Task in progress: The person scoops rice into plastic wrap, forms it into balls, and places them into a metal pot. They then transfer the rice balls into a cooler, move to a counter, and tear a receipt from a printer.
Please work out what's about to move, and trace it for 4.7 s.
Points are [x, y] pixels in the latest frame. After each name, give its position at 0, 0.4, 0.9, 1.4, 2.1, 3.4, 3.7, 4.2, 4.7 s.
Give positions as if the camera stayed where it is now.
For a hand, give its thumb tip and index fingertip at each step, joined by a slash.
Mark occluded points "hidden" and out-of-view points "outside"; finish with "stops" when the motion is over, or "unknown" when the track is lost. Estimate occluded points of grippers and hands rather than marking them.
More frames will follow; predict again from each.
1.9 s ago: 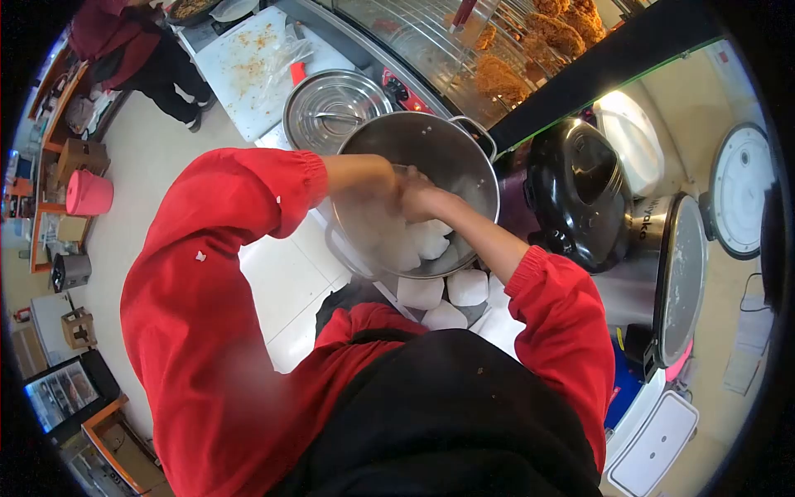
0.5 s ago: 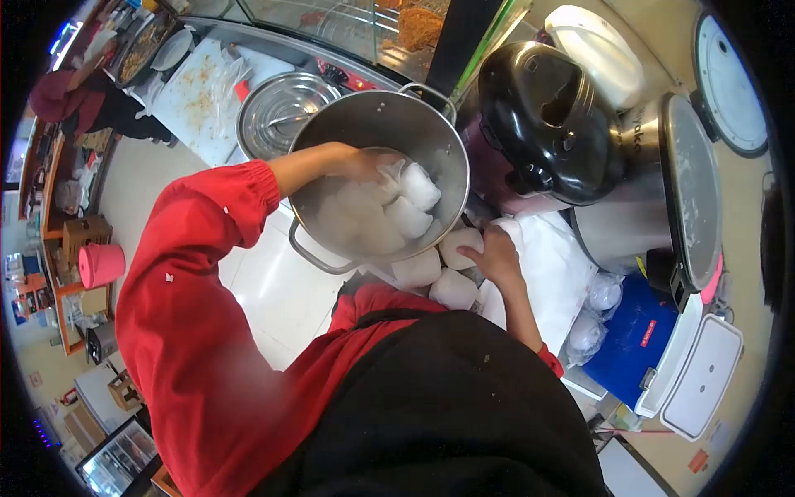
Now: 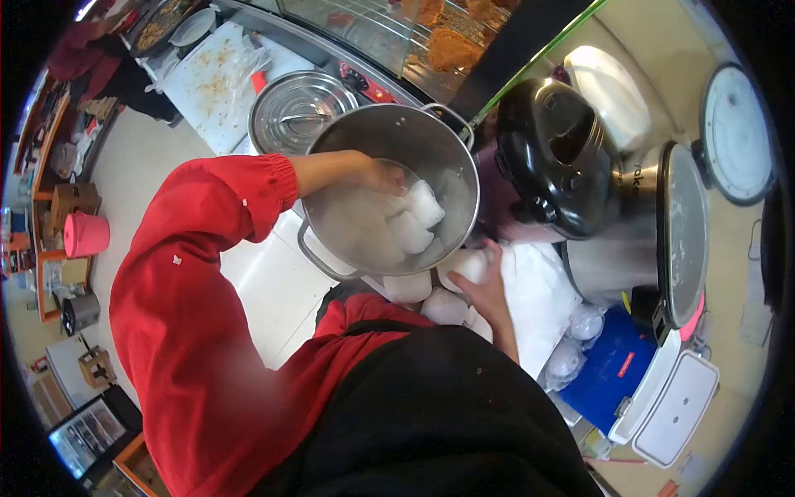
white wrapped rice ball: [463, 270] [396, 147] [400, 168] [409, 165] [417, 167] stops
white wrapped rice ball: hidden hidden hidden hidden hidden [491, 269] [500, 277] [389, 156] [475, 184]
left hand: [407, 196]/[399, 190] [400, 200]/[396, 191] [397, 211]/[392, 171] [401, 207]/[406, 169] [431, 183]/[406, 155] [397, 179]/[402, 140] [275, 184]/[289, 153] [293, 189]/[315, 165] [406, 217]/[437, 196]
right hand: [454, 274]/[487, 240] [395, 157]/[400, 128] [400, 177]/[403, 150] [418, 158]/[416, 156] [432, 196]/[429, 163] [478, 287]/[498, 257] [476, 301]/[504, 247] [380, 148]/[399, 145] [456, 186]/[495, 174]

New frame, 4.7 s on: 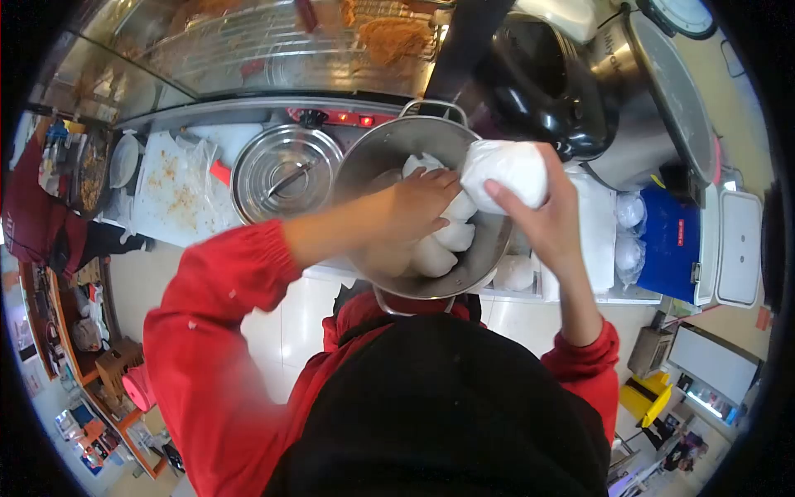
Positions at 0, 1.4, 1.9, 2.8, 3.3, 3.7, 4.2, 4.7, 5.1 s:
white wrapped rice ball: [504, 176] [446, 174] [448, 180] [445, 185] [447, 184] [464, 171] [543, 157] [542, 155] [554, 157]
left hand: [444, 223]/[459, 188] [445, 259]/[457, 213] [416, 216]/[437, 182] [440, 262]/[444, 214] [439, 257]/[432, 218] [453, 236]/[434, 205] [469, 229]/[449, 190] [467, 230]/[466, 202] [472, 209]/[468, 192]
right hand: [490, 189]/[515, 155] [454, 185]/[441, 164] [455, 189]/[453, 175] [456, 195]/[451, 182] [453, 194]/[445, 170] [474, 179]/[473, 155] [541, 169]/[558, 140] [541, 168]/[556, 138] [554, 169]/[571, 140]

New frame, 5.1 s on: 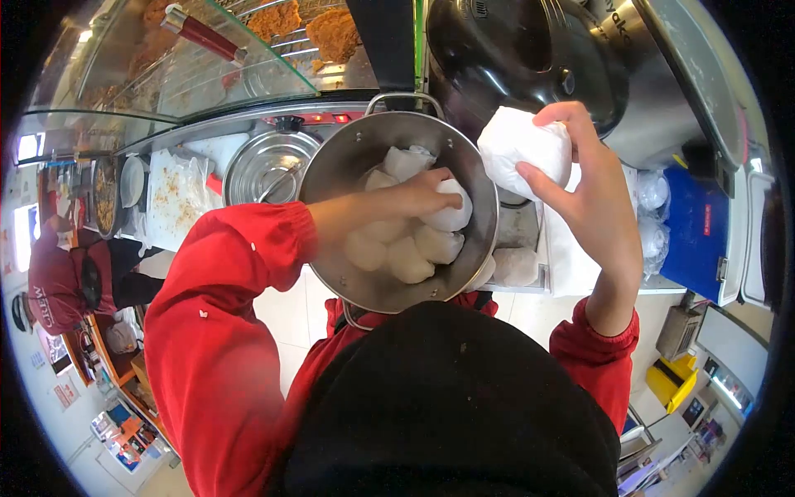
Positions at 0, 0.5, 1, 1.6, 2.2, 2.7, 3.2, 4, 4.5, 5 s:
white wrapped rice ball: [524, 153] [433, 173] [438, 196] stops
white wrapped rice ball: [447, 205] [449, 213] [450, 222] stops
left hand: [459, 204]/[457, 184] [452, 238]/[460, 217] [419, 292]/[438, 254] [364, 230]/[374, 201] [371, 247]/[375, 237] [371, 240]/[369, 231] [379, 239]/[380, 220] [381, 242]/[387, 216] [379, 245]/[388, 213] [377, 246]/[388, 209]
right hand: [530, 167]/[550, 126] [437, 187]/[427, 162] [443, 201]/[435, 186] [388, 187]/[378, 174] [404, 205]/[403, 189] [414, 267]/[419, 260] [398, 258]/[392, 239] [413, 281]/[401, 257] [413, 260]/[408, 233] [405, 273]/[412, 259]

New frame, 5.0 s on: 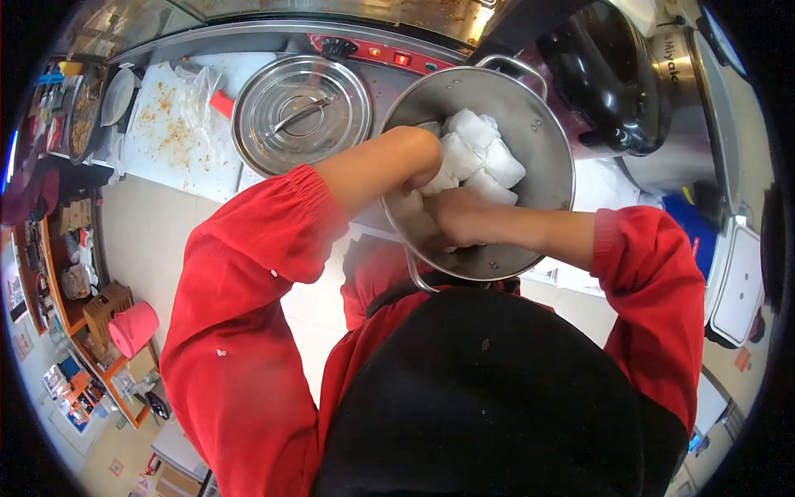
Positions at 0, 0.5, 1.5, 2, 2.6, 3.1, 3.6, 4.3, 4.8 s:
white wrapped rice ball: hidden hidden hidden [534, 247] [553, 272] hidden hidden hidden [453, 231]
left hand: [412, 202]/[425, 167] [412, 207]/[429, 168] [454, 240]/[435, 193] [487, 239]/[466, 203] [438, 207]/[431, 211] [463, 188]/[445, 193] [470, 175]/[446, 168] [424, 210]/[421, 208] [414, 209]/[406, 204]
right hand: [441, 236]/[448, 223] [462, 242]/[454, 235] [569, 162]/[561, 132] [518, 246]/[529, 217] [545, 286]/[547, 247] [409, 211]/[404, 191] [407, 208]/[403, 173] [455, 246]/[442, 239] [532, 256]/[552, 234]

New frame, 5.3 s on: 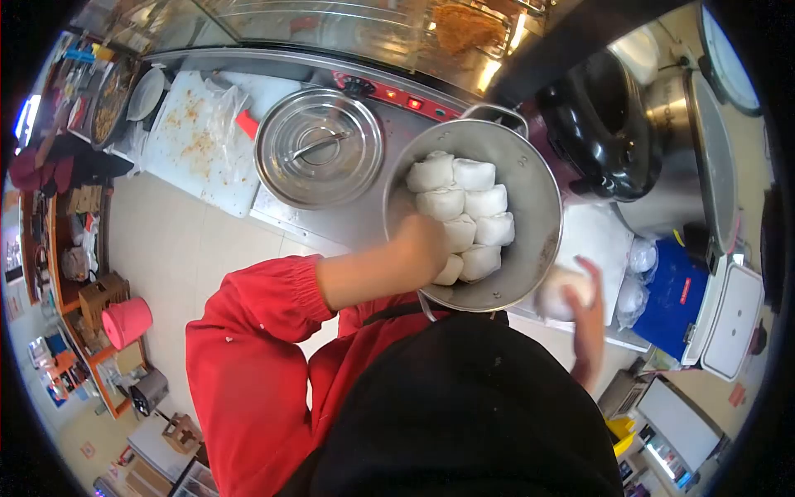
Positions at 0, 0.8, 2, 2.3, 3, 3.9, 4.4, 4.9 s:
white wrapped rice ball: [563, 293] [422, 176] [397, 175] [397, 175] hidden hidden hidden hidden
white wrapped rice ball: hidden hidden hidden hidden hidden [699, 315] [705, 381] [701, 381]
white wrapped rice ball: hidden hidden hidden hidden hidden [669, 308] [675, 311] [736, 355]
left hand: [421, 258]/[418, 254] [447, 279]/[435, 274] [417, 258]/[404, 258] [469, 242]/[486, 181] [551, 281]/[556, 229] [666, 315]/[672, 295] [672, 318]/[678, 300] [733, 381]/[746, 319]
right hand: [564, 289]/[578, 262] [406, 210]/[414, 170] [457, 227]/[453, 158] [523, 209]/[546, 172] [667, 346]/[672, 337] [695, 327]/[701, 312] [710, 387]/[711, 370] [708, 387]/[713, 351]

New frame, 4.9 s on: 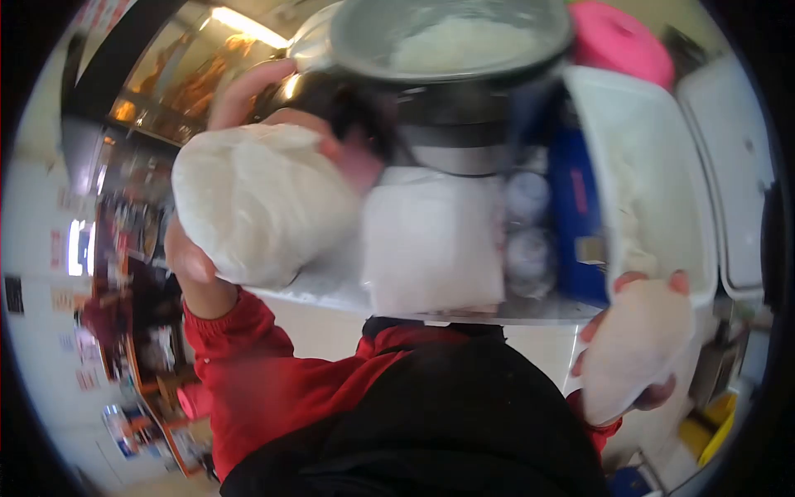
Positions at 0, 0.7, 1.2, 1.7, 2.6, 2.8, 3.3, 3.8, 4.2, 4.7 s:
white wrapped rice ball: [634, 348] [229, 235] [245, 245] [231, 236] hidden hidden hidden hidden [247, 247] [247, 247]
white wrapped rice ball: [263, 203] [226, 259] [237, 265] [248, 263] hidden hidden hidden hidden [250, 266] [250, 266]
white wrapped rice ball: hidden hidden hidden hidden hidden hidden [637, 255] [591, 227] [168, 234] [238, 230]
left hand: [211, 270]/[305, 108] [232, 269]/[225, 246] [238, 276]/[240, 256] [245, 277]/[249, 253] [252, 238]/[257, 235] [254, 235]/[258, 230] [245, 224]/[250, 221] [255, 232]/[261, 227] [259, 231]/[269, 224] [254, 239]/[250, 214]
right hand: [659, 361]/[664, 251] [243, 243]/[230, 225] [257, 255]/[251, 231] [236, 246]/[241, 223] [558, 141]/[559, 117] [651, 247]/[652, 206] [621, 279]/[630, 235] [626, 185]/[602, 178] [180, 226]/[187, 214] [244, 228]/[250, 220]

